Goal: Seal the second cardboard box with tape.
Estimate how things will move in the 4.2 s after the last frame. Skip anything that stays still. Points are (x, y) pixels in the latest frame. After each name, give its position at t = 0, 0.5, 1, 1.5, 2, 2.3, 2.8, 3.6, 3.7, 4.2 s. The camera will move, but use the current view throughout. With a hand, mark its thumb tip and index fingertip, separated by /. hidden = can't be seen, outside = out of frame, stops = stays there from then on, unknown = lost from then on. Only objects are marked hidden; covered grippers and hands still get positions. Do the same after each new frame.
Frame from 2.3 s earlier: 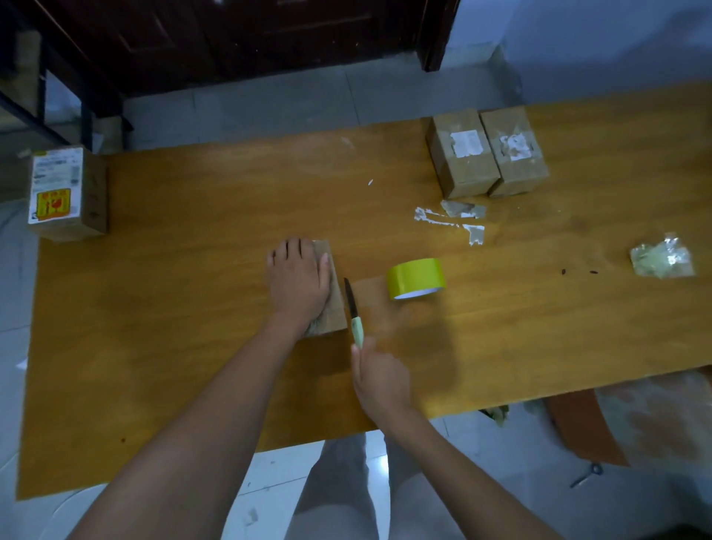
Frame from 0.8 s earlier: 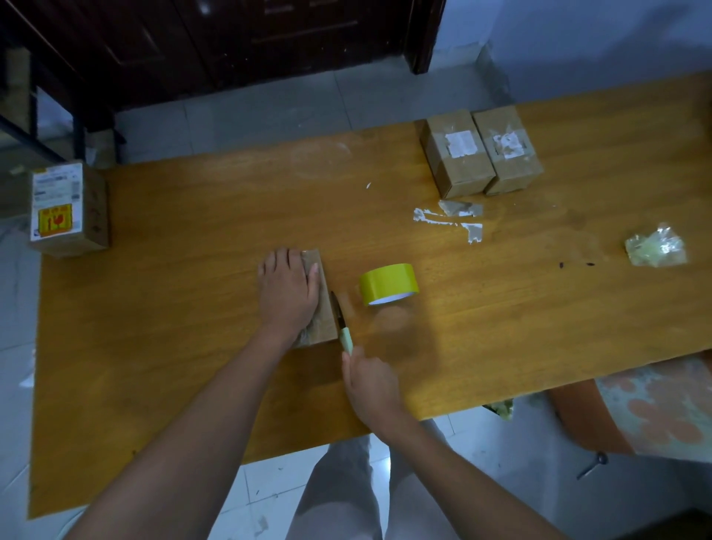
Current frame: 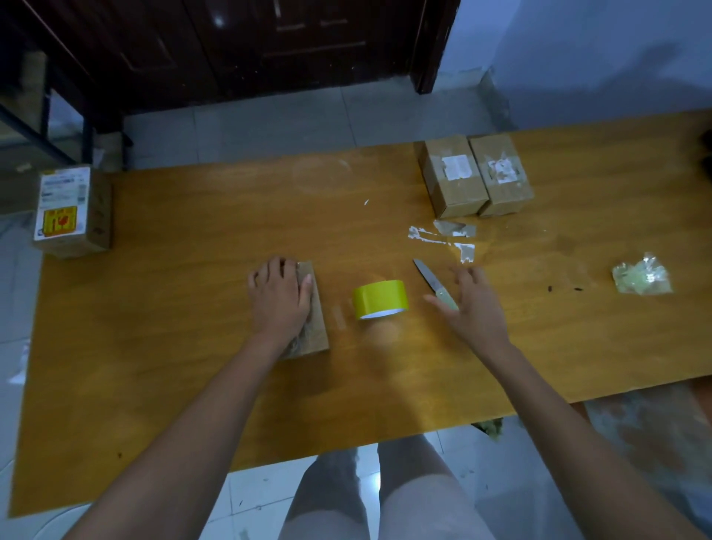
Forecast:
small cardboard box with shipping label: (300, 311) (309, 307) (320, 286) (319, 284) (319, 284) (319, 284) (319, 284) (311, 270) (319, 272) (320, 275)
yellow packing tape roll: (380, 299) (400, 308) (471, 294) (466, 343) (481, 321) (439, 330) (439, 322) (425, 331) stops
left hand: (305, 274)/(290, 273) (309, 267)/(294, 269) (310, 237)/(304, 224) (411, 384)/(417, 320) (392, 325)/(392, 319) (395, 265)/(391, 263) (377, 263)/(378, 244) (344, 293)/(293, 282) (349, 303)/(307, 282) (305, 280)/(309, 279)
right hand: (419, 295)/(436, 270) (381, 295)/(418, 310) (455, 280)/(494, 296) (448, 322)/(489, 337) (466, 300)/(495, 327) (428, 331)/(436, 346) (419, 322)/(429, 335) (330, 274)/(345, 268) (323, 275)/(324, 284) (346, 252)/(348, 259)

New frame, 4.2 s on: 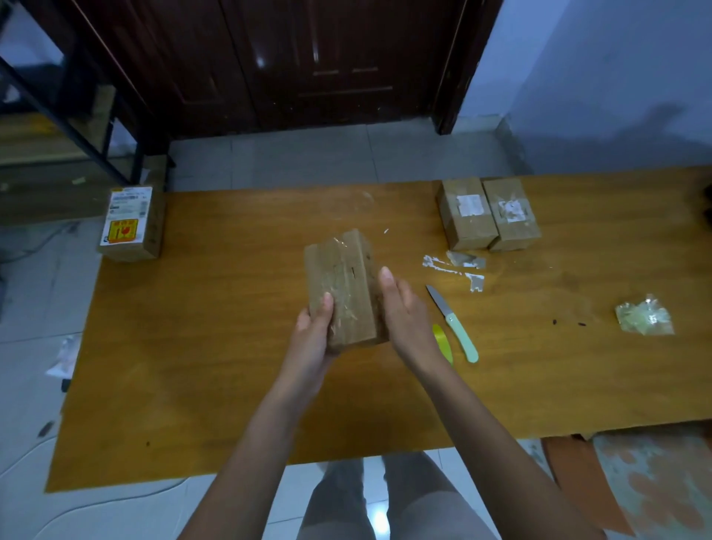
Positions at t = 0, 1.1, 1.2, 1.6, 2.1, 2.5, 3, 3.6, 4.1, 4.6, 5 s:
small cardboard box with shipping label: (345, 292) (356, 298) (345, 306) (344, 304) (346, 299) (346, 299) (346, 299) (346, 299) (346, 299) (349, 295) (341, 288)
yellow packing tape roll: (439, 345) (439, 345) (439, 345) (434, 338) (493, 285) (471, 302) (407, 284) (402, 286) (401, 286) (403, 284) (410, 278)
left hand: (332, 295)/(335, 294) (334, 279)/(353, 300) (326, 289)/(336, 307) (328, 289)/(311, 291) (426, 301)/(441, 307) (385, 325)/(380, 314) (330, 298)/(317, 285) (318, 296)/(306, 287) (316, 294)/(308, 286) (373, 304)/(324, 287) (369, 308)/(314, 284)
right hand: (371, 272)/(369, 280) (405, 272)/(392, 305) (425, 284)/(427, 298) (425, 318)/(431, 342) (451, 310)/(479, 318) (444, 325)/(470, 332) (391, 293)/(421, 295) (378, 291)/(406, 281) (375, 287)/(405, 285) (377, 286)/(402, 281) (416, 298)/(422, 280)

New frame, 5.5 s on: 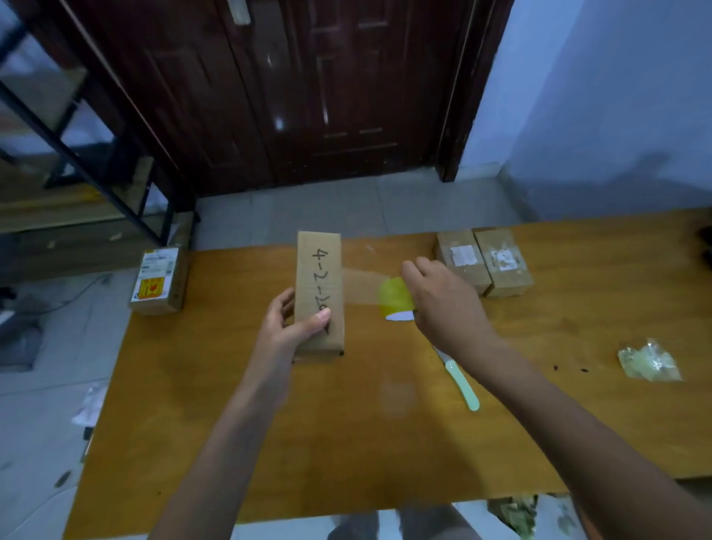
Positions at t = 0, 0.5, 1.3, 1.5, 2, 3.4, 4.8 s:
small cardboard box with shipping label: (319, 293) (309, 280) (327, 298) (320, 292) (327, 295) (367, 282) (328, 278)
yellow packing tape roll: (404, 298) (363, 281) (424, 267) (398, 268) (394, 279) (418, 293) (460, 256)
left hand: (333, 320)/(306, 291) (301, 302)/(326, 272) (338, 309)/(334, 301) (321, 305)/(335, 296) (325, 296)/(325, 293) (342, 274)/(367, 288) (330, 321)/(330, 274)
right hand: (437, 302)/(417, 290) (390, 278)/(376, 270) (387, 270)/(378, 250) (409, 284)/(412, 242) (420, 289)/(421, 269) (455, 298)/(442, 284) (517, 261)/(501, 230)

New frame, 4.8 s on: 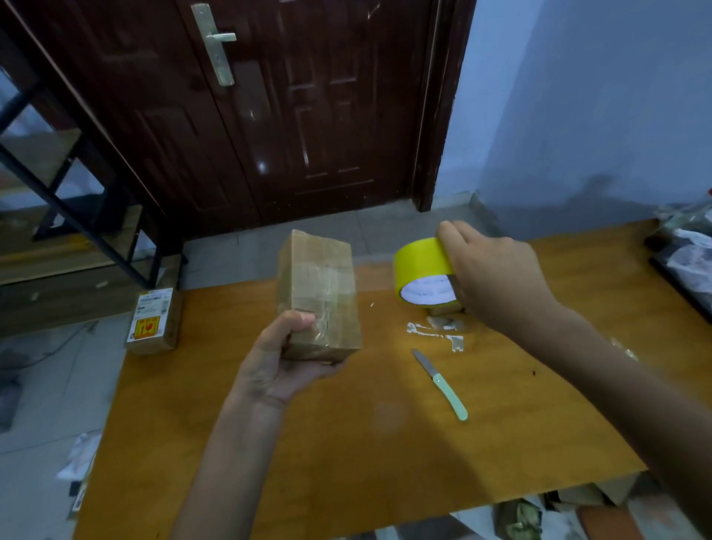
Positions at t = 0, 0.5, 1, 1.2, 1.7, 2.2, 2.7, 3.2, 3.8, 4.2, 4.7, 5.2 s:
small cardboard box with shipping label: (318, 297) (323, 291) (328, 284) (323, 275) (326, 266) (352, 255) (359, 298) (368, 313) (343, 289) (345, 276) (380, 270) (388, 310)
yellow packing tape roll: (428, 273) (412, 276) (393, 279) (402, 269) (422, 269) (401, 267) (388, 306) (389, 292) (449, 279) (431, 283) (422, 290) (411, 298)

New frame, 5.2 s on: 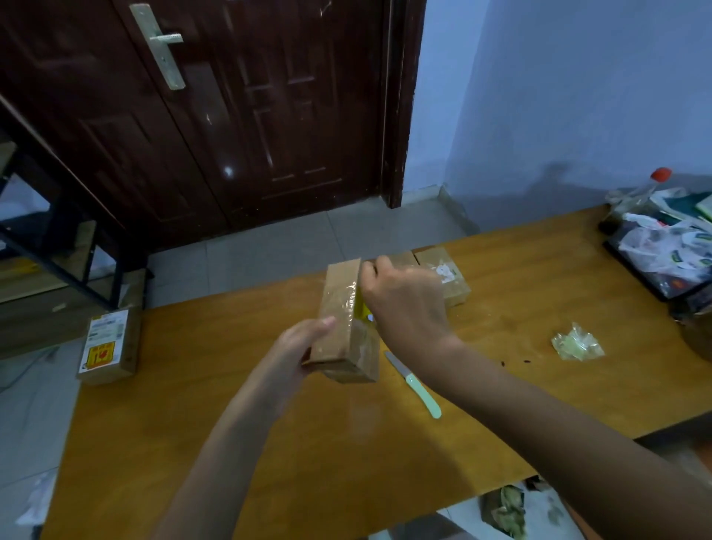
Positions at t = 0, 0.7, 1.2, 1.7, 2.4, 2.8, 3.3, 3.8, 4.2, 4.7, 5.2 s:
small cardboard box with shipping label: (345, 321) (329, 309) (305, 281) (329, 278) (345, 308) (346, 295) (319, 307) (308, 333) (314, 396) (313, 403) (315, 405)
yellow packing tape roll: (366, 307) (383, 270) (402, 282) hidden hidden (386, 277) (410, 297) (387, 326) (370, 373) (366, 383) (369, 384)
left hand: (334, 324)/(345, 326) (332, 326)/(322, 319) (294, 309)/(321, 298) (315, 304)/(349, 284) (353, 314)/(361, 313) (352, 327)/(343, 311) (309, 322)/(322, 317) (296, 351)/(312, 341) (308, 405)/(301, 411) (302, 419)/(286, 433) (315, 374)/(309, 383)
right hand: (410, 287)/(386, 294) (424, 284)/(415, 256) (448, 291)/(424, 260) (400, 292)/(390, 286) (408, 303)/(391, 284) (393, 281)/(406, 245) (440, 301)/(431, 275) (413, 332)/(408, 305) (405, 388)/(390, 373) (402, 403)/(385, 383) (403, 400)/(387, 376)

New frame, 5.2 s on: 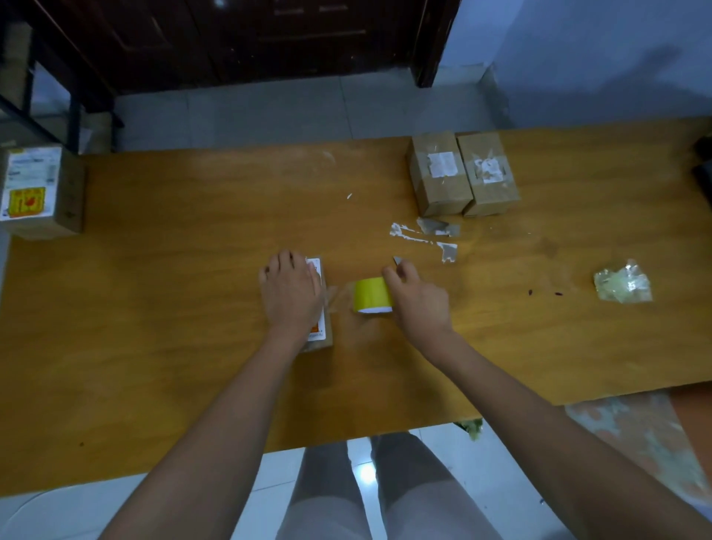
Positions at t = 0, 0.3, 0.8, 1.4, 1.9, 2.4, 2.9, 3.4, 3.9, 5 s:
small cardboard box with shipping label: (304, 305) (268, 313) (257, 316) (255, 316) (253, 318) (234, 326) (234, 327) (236, 328) (216, 329) (336, 286)
yellow packing tape roll: (377, 295) (387, 299) (320, 311) (320, 311) (320, 311) (320, 311) (320, 311) (320, 311) (320, 311) hidden
knife with pale green handle: (398, 263) (398, 263) (398, 263) (406, 290) (269, 344) (263, 355) (257, 351) (260, 366) (399, 271) (424, 285)
left hand: (307, 270)/(299, 278) (265, 276)/(255, 283) (255, 278)/(245, 281) (255, 278)/(246, 284) (252, 279)/(245, 282) (232, 288)/(224, 289) (232, 288)/(224, 289) (232, 289)/(225, 291) (183, 285)/(196, 288) (290, 222)/(306, 222)
right hand: (408, 316)/(394, 286) (417, 310)/(398, 283) (425, 324)/(448, 289) (441, 289)/(433, 295) (295, 352)/(307, 345) (274, 361)/(290, 349) (269, 361)/(283, 346) (267, 375)/(281, 358) (401, 287)/(407, 280) (344, 263)/(329, 265)

